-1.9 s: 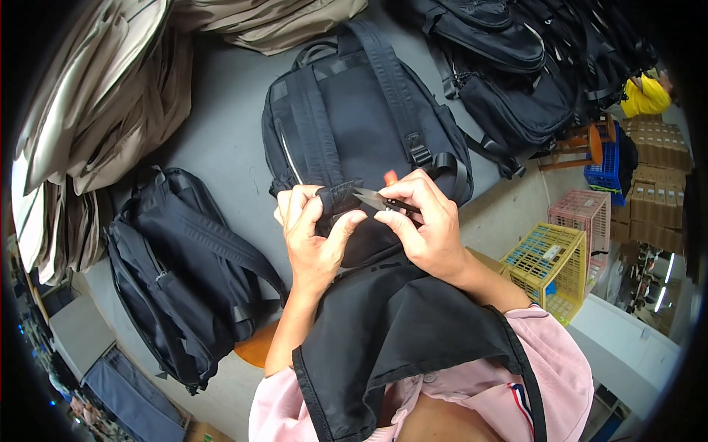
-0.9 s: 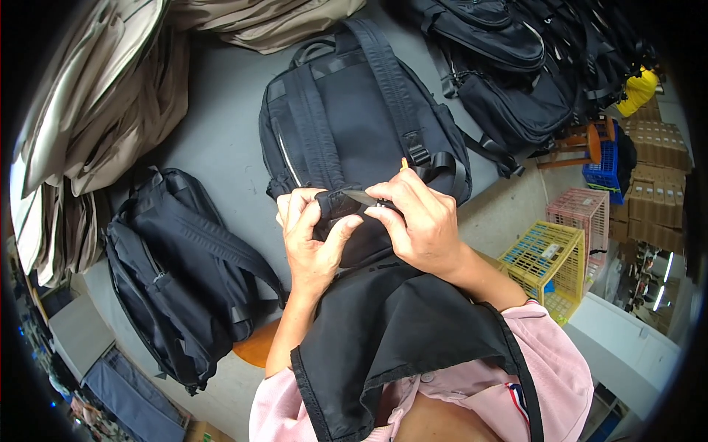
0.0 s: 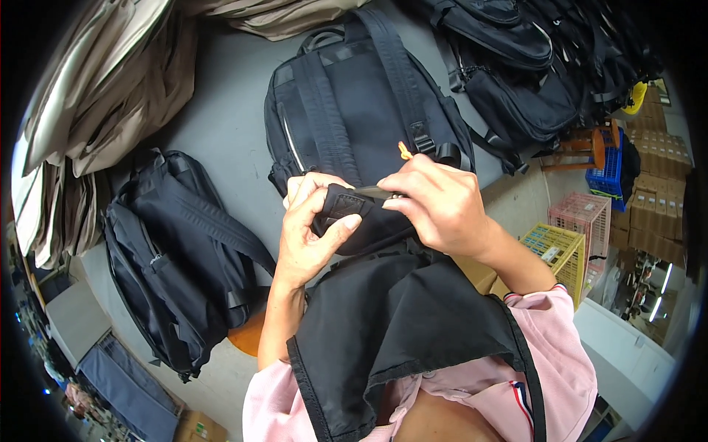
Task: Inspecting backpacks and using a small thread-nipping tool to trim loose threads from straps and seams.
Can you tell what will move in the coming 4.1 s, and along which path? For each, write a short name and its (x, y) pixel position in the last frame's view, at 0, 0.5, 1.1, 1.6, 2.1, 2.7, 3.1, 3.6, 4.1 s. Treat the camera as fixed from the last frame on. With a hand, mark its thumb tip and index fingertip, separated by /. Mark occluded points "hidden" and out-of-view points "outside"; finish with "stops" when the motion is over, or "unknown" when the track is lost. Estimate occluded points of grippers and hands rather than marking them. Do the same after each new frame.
black backpack: (363, 128) (368, 127) (379, 123) (377, 133) (378, 134) (378, 132) (380, 144) (372, 134) (372, 130)
thread nippers with orange cord: (382, 194) (400, 182) (372, 160) (400, 184) (395, 199) (398, 204) (419, 200) (384, 187) (380, 210)
left hand: (360, 223)/(351, 204) (304, 228)/(308, 219) (376, 242)/(358, 211) (368, 219)/(363, 197) (377, 223)/(366, 201) (379, 227)/(368, 202) (400, 112)/(380, 94) (293, 189)/(304, 214) (298, 213)/(277, 201)
right hand: (393, 207)/(393, 188) (382, 191)/(385, 178) (337, 164)/(358, 123) (382, 183)/(383, 169) (409, 204)/(403, 188) (405, 209)/(404, 193) (399, 197)/(398, 171) (378, 189)/(370, 165) (388, 208)/(384, 203)

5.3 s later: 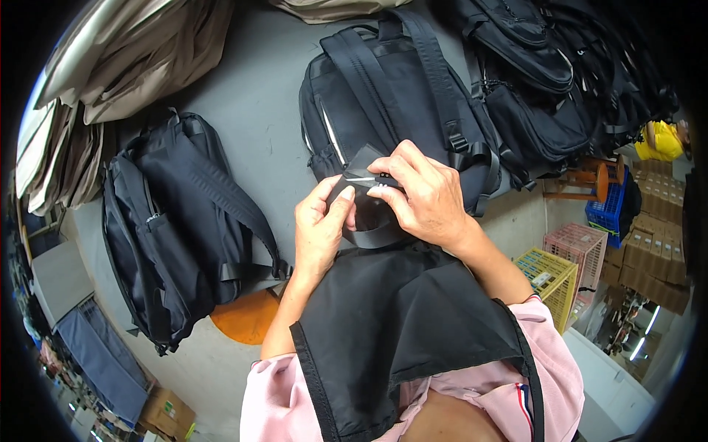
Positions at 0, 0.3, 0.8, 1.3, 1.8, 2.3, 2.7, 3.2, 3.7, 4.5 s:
thread nippers with orange cord: (376, 180) (384, 185) (384, 192) (390, 186) (395, 133) (385, 166) (381, 159) (417, 204) (421, 234) (444, 228)
left hand: (350, 188)/(356, 178) (351, 196)/(356, 187) (355, 206)/(362, 199) (354, 204)/(357, 203) (371, 183)/(368, 161) (345, 171)/(364, 163) (331, 166)/(348, 154) (351, 210)/(358, 187) (399, 200)/(385, 187) (413, 190)/(398, 189)
right hand: (380, 187)/(381, 168) (387, 191)/(389, 174) (394, 197)/(394, 180) (395, 191)/(395, 173) (376, 143)/(378, 124) (390, 173)/(391, 156) (385, 168)/(387, 154) (432, 204)/(414, 172) (417, 235)/(415, 223) (446, 236)/(449, 221)

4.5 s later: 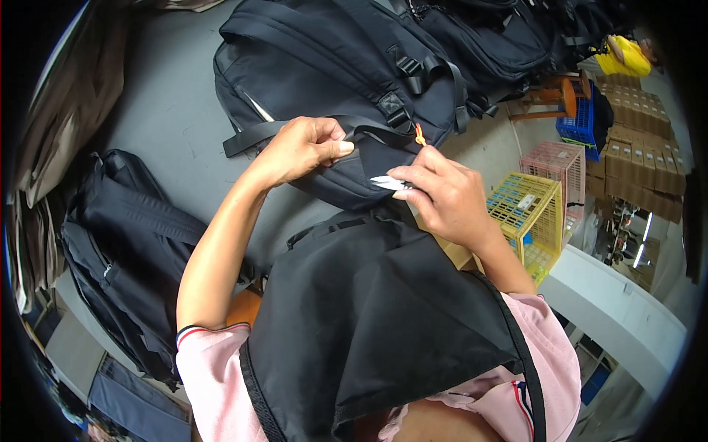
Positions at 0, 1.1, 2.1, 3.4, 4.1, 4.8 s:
thread nippers with orange cord: (396, 183) (353, 148) (389, 159) (404, 181) (399, 166) (392, 173)
left hand: (352, 148)/(336, 152) (342, 191)/(346, 181) (325, 175)/(325, 180) (333, 172)/(333, 180) (343, 180)/(342, 175) (335, 168)/(333, 173)
right hand: (402, 192)/(400, 174) (348, 153)/(359, 139) (373, 181)/(377, 163) (391, 190)/(396, 163) (377, 186)/(387, 175) (391, 183)/(394, 165)

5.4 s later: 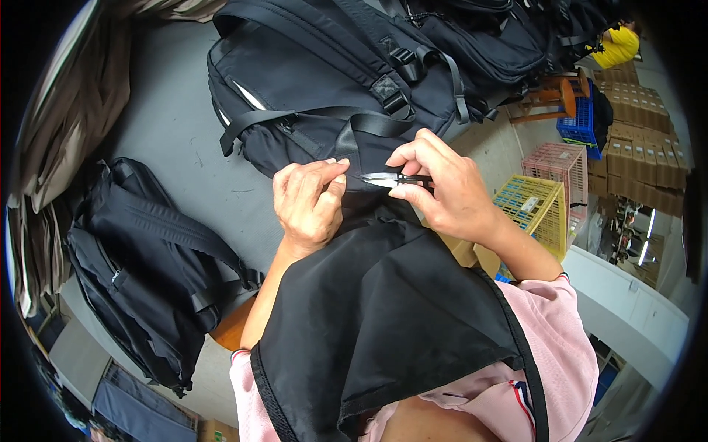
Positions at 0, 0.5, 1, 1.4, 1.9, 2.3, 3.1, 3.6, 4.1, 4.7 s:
black backpack: (330, 73) (327, 73) (327, 70) (329, 72) (327, 74) (328, 69) (330, 80) (330, 95) (335, 86) (377, 67)
thread nippers with orange cord: (396, 179) (397, 178) (386, 171) (364, 158) (404, 159) (401, 174) (402, 190) (444, 104) (428, 107) (483, 103)
left hand: (342, 176)/(340, 178) (342, 177)/(340, 178) (338, 178)/(338, 180) (340, 179)/(341, 181) (336, 177)/(337, 181) (334, 174)/(336, 181) (317, 184)/(318, 190) (395, 140)/(400, 130) (418, 76)/(403, 58) (443, 60)/(440, 68)
right hand: (397, 189)/(400, 165) (400, 188)/(401, 160) (388, 183)/(386, 152) (367, 175)/(365, 157) (386, 177)/(389, 167) (403, 185)/(404, 167) (402, 198)/(405, 180) (448, 102)/(449, 71) (409, 105)/(415, 96) (475, 112)/(480, 87)

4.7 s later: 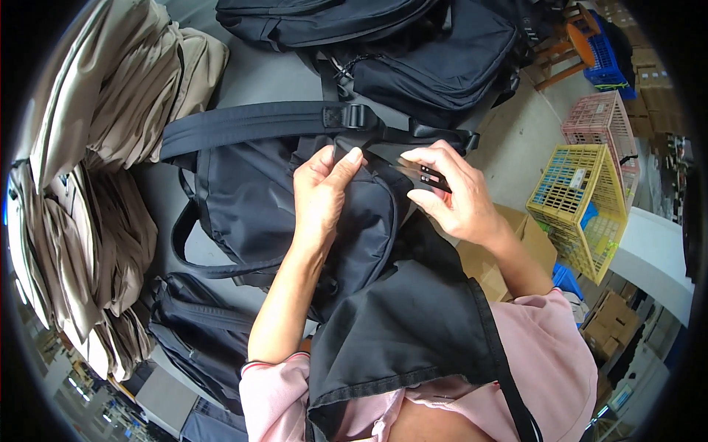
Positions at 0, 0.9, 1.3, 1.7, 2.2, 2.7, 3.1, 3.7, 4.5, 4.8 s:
black backpack: (290, 204) (290, 216) (291, 215) (285, 211) (259, 250) (257, 247) (259, 241) (254, 241) (241, 255) (244, 253)
thread nippers with orange cord: (421, 175) (410, 179) (393, 183) (405, 185) (350, 252) (320, 211) (318, 190) (254, 183) (325, 227) (324, 221)
left hand: (358, 148)/(360, 157) (362, 153)/(349, 177) (364, 154)/(355, 172) (339, 189)/(332, 175) (267, 251)/(283, 234) (291, 256)/(299, 243) (275, 249)/(288, 235) (304, 248)/(305, 235) (302, 243)/(288, 229) (302, 245)/(290, 231)
right hand: (414, 190)/(413, 156) (420, 190)/(402, 171) (413, 190)/(397, 175) (389, 204)/(382, 177) (339, 264)/(330, 252) (308, 221)/(303, 217) (307, 204)/(302, 202) (247, 202)/(258, 200) (297, 243)/(297, 236) (329, 228)/(319, 212)

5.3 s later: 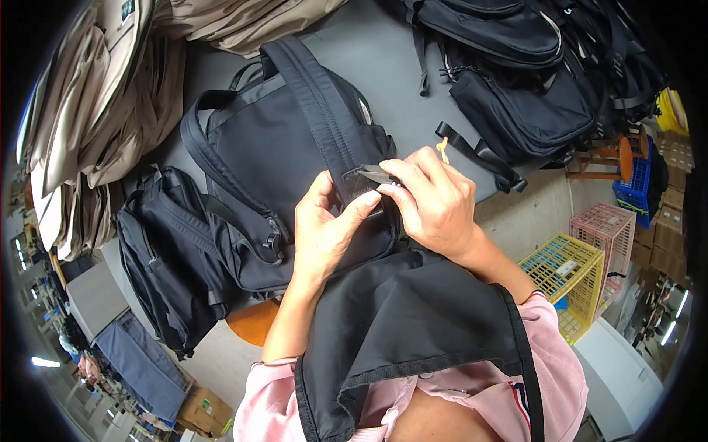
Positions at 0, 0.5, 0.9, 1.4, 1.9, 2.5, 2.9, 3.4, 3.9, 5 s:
thread nippers with orange cord: (383, 177) (406, 182) (371, 145) (380, 122) (400, 172) (409, 173) (399, 173) (451, 160) (402, 139) (378, 103)
left hand: (375, 196)/(363, 177) (364, 192)/(356, 172) (351, 196)/(391, 202) (388, 209)/(369, 196) (378, 200)/(372, 173) (381, 205)/(374, 176) (392, 214)/(375, 178) (384, 81)/(354, 78) (308, 69)/(281, 83) (315, 100)/(306, 100)
right hand: (389, 184)/(391, 165) (395, 185)/(398, 166) (354, 167)/(340, 150) (370, 142)/(357, 146) (405, 183)/(404, 160) (404, 181)/(407, 165) (402, 181)/(398, 164) (417, 162)/(431, 144) (388, 137)/(387, 128) (361, 100)/(353, 99)

